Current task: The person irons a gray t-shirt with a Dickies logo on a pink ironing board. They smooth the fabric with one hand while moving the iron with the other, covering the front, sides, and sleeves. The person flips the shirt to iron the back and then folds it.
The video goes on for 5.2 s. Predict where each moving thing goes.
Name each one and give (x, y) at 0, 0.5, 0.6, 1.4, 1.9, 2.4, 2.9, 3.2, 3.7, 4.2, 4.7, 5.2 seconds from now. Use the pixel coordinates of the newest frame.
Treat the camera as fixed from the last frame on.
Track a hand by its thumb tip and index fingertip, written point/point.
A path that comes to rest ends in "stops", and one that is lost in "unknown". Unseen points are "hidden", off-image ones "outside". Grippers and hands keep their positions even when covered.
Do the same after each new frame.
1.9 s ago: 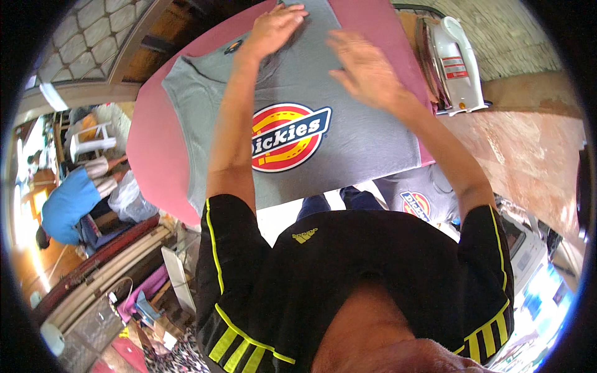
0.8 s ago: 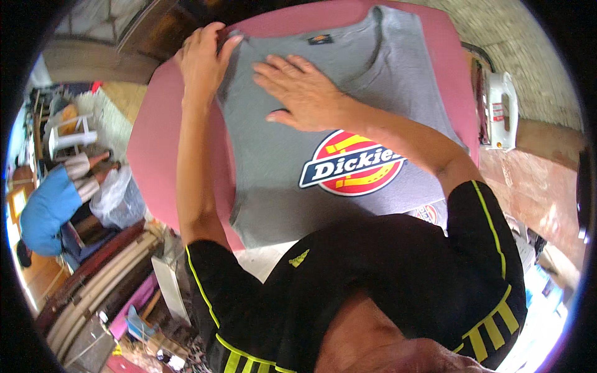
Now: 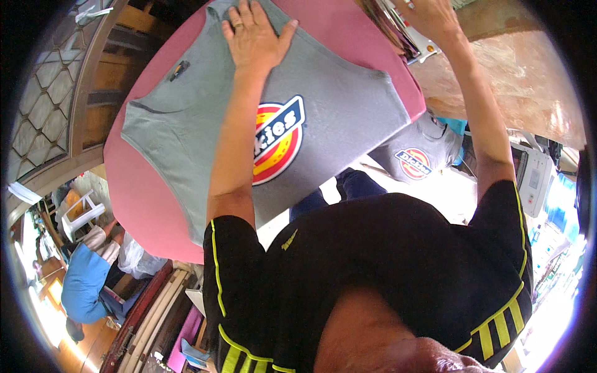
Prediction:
white clothes iron: (409, 28) (433, 45) (439, 62) (361, 138) (402, 124) (376, 91) (293, 21) (272, 4) (282, 8) (316, 45) (287, 20) (302, 29)
gray sleeveless Dickies shirt: (271, 121) (271, 121) (271, 121) (271, 121) (271, 121) (271, 121) (271, 121) (259, 118) (260, 114) (255, 118) stops
left hand: (293, 23)/(254, 3) (284, 17)/outside (283, 17)/outside (292, 12)/outside (290, 14)/outside (271, 8)/outside (231, 6)/outside (224, 6)/outside (224, 2)/outside outside (219, 1)/(218, 0) (216, 2)/(216, 2)
right hand: outside (423, 6)/outside (434, 32)/(431, 28) (365, 128)/(379, 120) (411, 124)/(419, 110) (378, 85)/(389, 70) outside outside outside (300, 20)/(302, 3) outside (278, 1)/outside

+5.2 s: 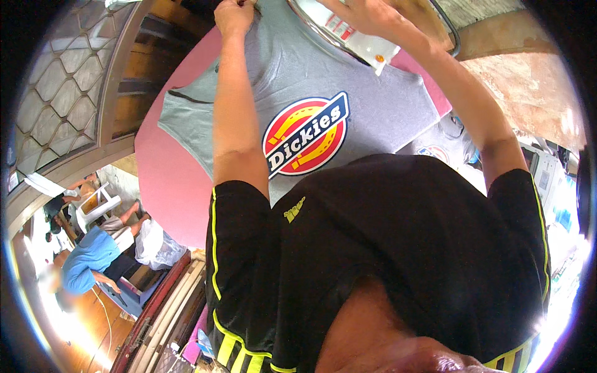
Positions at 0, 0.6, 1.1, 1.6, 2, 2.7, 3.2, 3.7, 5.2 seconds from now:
white clothes iron: (343, 32) (319, 23) (336, 42) (320, 48) (328, 44) (287, 73) (263, 80) (223, 101) (198, 104)
gray sleeveless Dickies shirt: (294, 114) (297, 119) (295, 123) (295, 124) (295, 125) (295, 128) (288, 127) (291, 122) (291, 122)
left hand: outside (226, 10)/(224, 7) (221, 84)/(185, 92) (233, 93)/(226, 91) (243, 93)/(237, 87) (222, 102)/(218, 100) (175, 111)/(159, 94) (170, 89)/(170, 91) (167, 109)/(165, 109)
right hand: (320, 4)/outside outside (316, 32)/(310, 14) (316, 45)/(311, 31) (334, 38)/(324, 25) (281, 71)/(276, 53) (262, 81)/(252, 65) (214, 105)/(211, 85) (155, 103)/(175, 80)

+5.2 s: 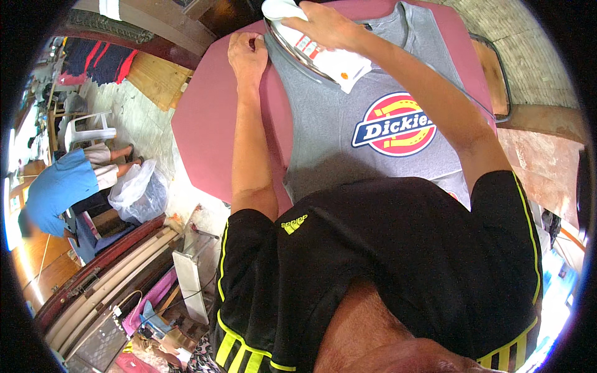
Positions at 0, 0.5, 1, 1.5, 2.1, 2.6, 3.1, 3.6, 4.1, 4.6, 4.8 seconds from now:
white clothes iron: (312, 47) (325, 36) (335, 49) (311, 44) (316, 107) (305, 154) (297, 205) (291, 184) (471, 164) (367, 196) (363, 194)
left hand: (261, 38)/(257, 37) (260, 37)/(256, 37) (264, 33)/(260, 35) (277, 151)/(266, 164) (282, 176)/(272, 177) (291, 210)/(282, 214) (301, 205)/(298, 204) (309, 208)/(299, 205) (314, 166)/(300, 148) (303, 171)/(298, 151) (304, 172)/(299, 152)
right hand: (278, 16)/(298, 14) (297, 1)/(315, 1) (314, 34)/(309, 20) (280, 31)/(284, 22) (327, 95)/(317, 80) (309, 146)/(300, 131) (290, 206)/(284, 186) (272, 198)/(270, 172) (475, 157)/(476, 139) (367, 197)/(375, 176) (368, 194)/(377, 176)

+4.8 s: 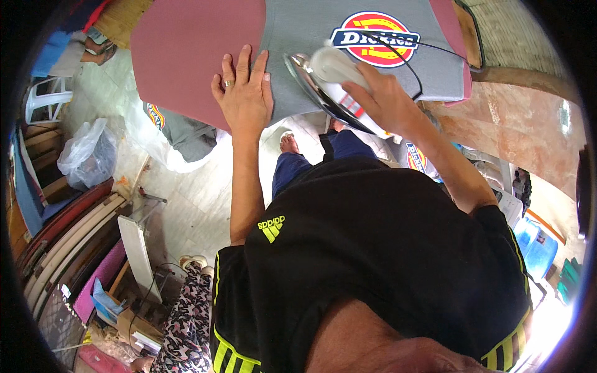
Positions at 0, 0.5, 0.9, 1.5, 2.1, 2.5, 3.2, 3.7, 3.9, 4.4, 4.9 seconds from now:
white clothes iron: (338, 91) (314, 95) (389, 103) (448, 169) (446, 91) (445, 82) outside outside (430, 1) outside outside
left hand: (267, 75)/(264, 54) (239, 76)/(239, 58) (307, 69)/(293, 44) (321, 70)/(300, 39) unknown
right hand: (345, 87)/(353, 75) (321, 105)/(329, 90) (401, 112)/(400, 96) (456, 160)/(453, 158) (454, 89)/(455, 85) (458, 76)/(460, 75) outside outside outside outside outside

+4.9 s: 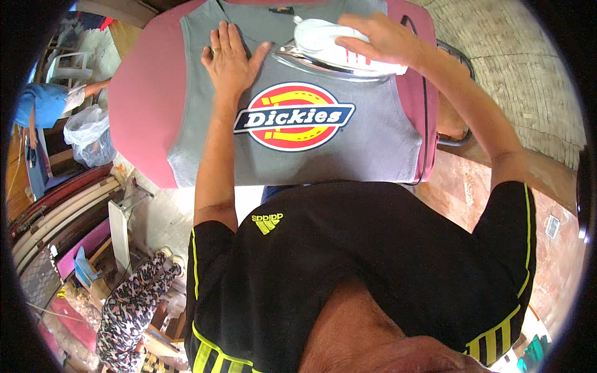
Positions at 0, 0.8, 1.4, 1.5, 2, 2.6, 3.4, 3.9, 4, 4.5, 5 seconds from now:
white clothes iron: (340, 50) (256, 38) (250, 11) (242, 19) (241, 14) (237, 20) (241, 11) (241, 8) (236, 11) (241, 11) (246, 33)
left hand: (268, 45)/(233, 24) (209, 20)/(216, 3) (204, 16)/(203, 15) (206, 14)/(205, 14) stops
right hand: (339, 43)/(340, 34) (237, 27)/(250, 19) outside outside outside outside outside outside outside outside (223, 0)/(245, 8)

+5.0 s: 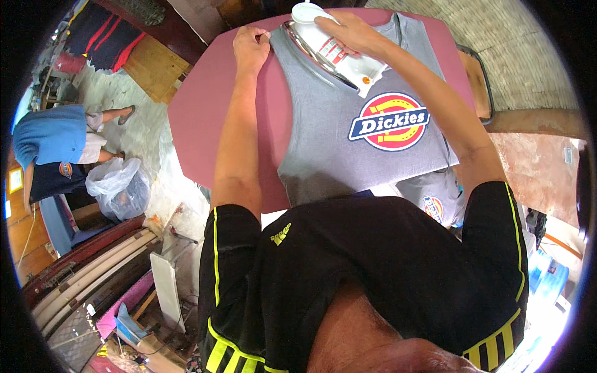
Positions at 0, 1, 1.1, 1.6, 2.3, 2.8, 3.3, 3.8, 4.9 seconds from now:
white clothes iron: (334, 52) (322, 51) (325, 56) (310, 133) (316, 104) (428, 68) (389, 64) (365, 60) (423, 57)
left hand: (267, 34)/(265, 33) (288, 151)/(272, 164) (286, 160)/(275, 168) (267, 176)/(260, 171) (390, 130)/(369, 112) (450, 150)/(450, 138) (384, 131)/(353, 108) (367, 122)/(338, 103) (378, 93)/(364, 64)
right hand: (314, 20)/(323, 30) (305, 31)/(308, 28) (318, 42)/(319, 36) (318, 129)/(308, 116) (300, 92)/(304, 79) (431, 57)/(427, 51) (391, 57)/(387, 47) (353, 47)/(355, 37) (429, 33)/(426, 38)

